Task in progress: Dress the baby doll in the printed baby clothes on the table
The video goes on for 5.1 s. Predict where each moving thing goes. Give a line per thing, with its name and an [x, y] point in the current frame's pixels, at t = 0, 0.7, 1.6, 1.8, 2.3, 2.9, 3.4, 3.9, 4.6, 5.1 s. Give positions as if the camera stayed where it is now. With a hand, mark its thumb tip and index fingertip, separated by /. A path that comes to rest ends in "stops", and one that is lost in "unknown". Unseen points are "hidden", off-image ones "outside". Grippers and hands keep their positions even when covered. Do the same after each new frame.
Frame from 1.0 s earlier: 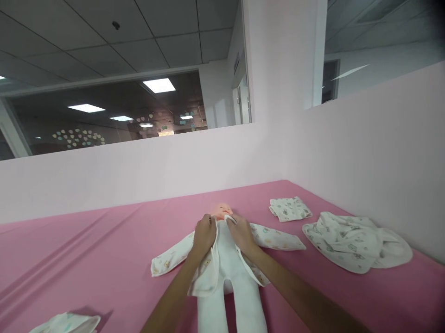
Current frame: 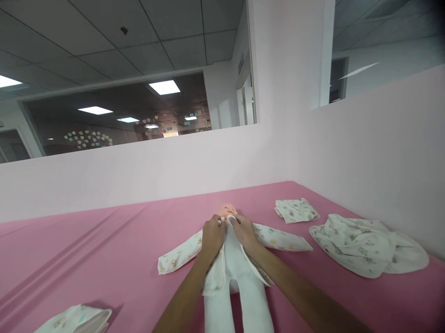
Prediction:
left hand: [222, 220]/[224, 221] [226, 223]/[227, 229] [225, 228]/[227, 232] [225, 228]/[227, 232] [225, 223]/[227, 232] [226, 222]/[226, 231] [229, 225]/[228, 230] [228, 229]/[233, 233] [226, 222]/[229, 223] [226, 220]/[228, 222]
right hand: [232, 217]/[232, 226] [232, 219]/[233, 229] [228, 227]/[225, 232] [229, 229]/[225, 231] [231, 228]/[226, 229] [231, 232]/[227, 230] [232, 227]/[230, 223] [234, 228]/[231, 227] [234, 218]/[236, 227] [233, 220]/[230, 224]

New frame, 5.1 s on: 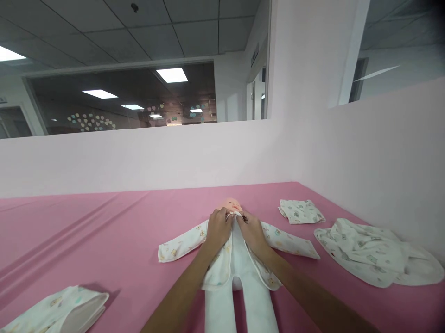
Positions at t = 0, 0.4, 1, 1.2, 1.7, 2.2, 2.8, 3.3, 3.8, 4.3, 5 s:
left hand: [230, 215]/[232, 217] [231, 215]/[232, 220] [229, 218]/[230, 227] [230, 219]/[229, 229] [228, 220]/[228, 229] [229, 218]/[229, 228] [224, 233]/[224, 228] [217, 238]/[221, 241] [216, 234]/[222, 233] [217, 236]/[224, 234] [223, 234]/[229, 240]
right hand: [238, 215]/[234, 219] [238, 215]/[233, 219] [237, 221]/[229, 218] [237, 222]/[228, 219] [237, 229]/[225, 222] [236, 228]/[230, 219] [242, 232]/[236, 236] [244, 236]/[238, 239] [235, 225]/[232, 230] [230, 230]/[225, 232] [232, 241]/[225, 234]

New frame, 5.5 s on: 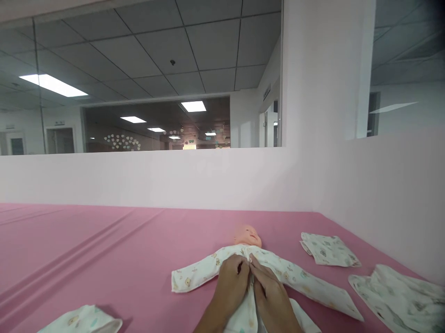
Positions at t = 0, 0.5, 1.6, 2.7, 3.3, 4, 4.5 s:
white printed baby shirt: [249, 277] [248, 280] [253, 268] [254, 272] stops
left hand: [246, 261]/[250, 276] [246, 259]/[245, 274] [242, 286]/[250, 294] [249, 301]/[256, 301] [252, 284]/[248, 300] [252, 283]/[248, 299] [253, 277]/[251, 297]
right hand: [257, 278]/[244, 261] [256, 278]/[249, 261] [274, 290]/[269, 297] [263, 293]/[252, 282] [268, 315]/[246, 299] [267, 309]/[256, 278] [265, 305]/[255, 281]

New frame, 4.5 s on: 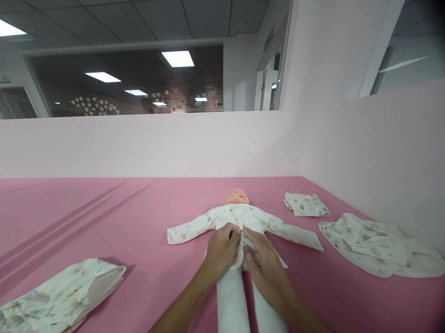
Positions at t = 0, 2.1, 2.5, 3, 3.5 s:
white printed baby shirt: [241, 226] [248, 211] [247, 211] [246, 211] [245, 216]
left hand: [239, 229]/[236, 243] [212, 244]/[219, 246] [212, 242]/[216, 245] [217, 236]/[219, 239] [221, 253]/[223, 240]
right hand: [247, 248]/[240, 231] [269, 238]/[276, 248] [269, 234]/[265, 236] [271, 223]/[265, 223] [269, 229]/[265, 223]

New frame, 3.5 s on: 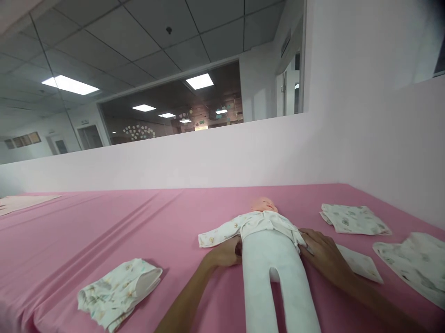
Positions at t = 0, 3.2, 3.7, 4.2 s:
white printed baby pants: [120, 291] [238, 277] [263, 286] [257, 308]
right hand: [301, 245]/[296, 237] [274, 291]/[278, 283] outside/[263, 289] unknown

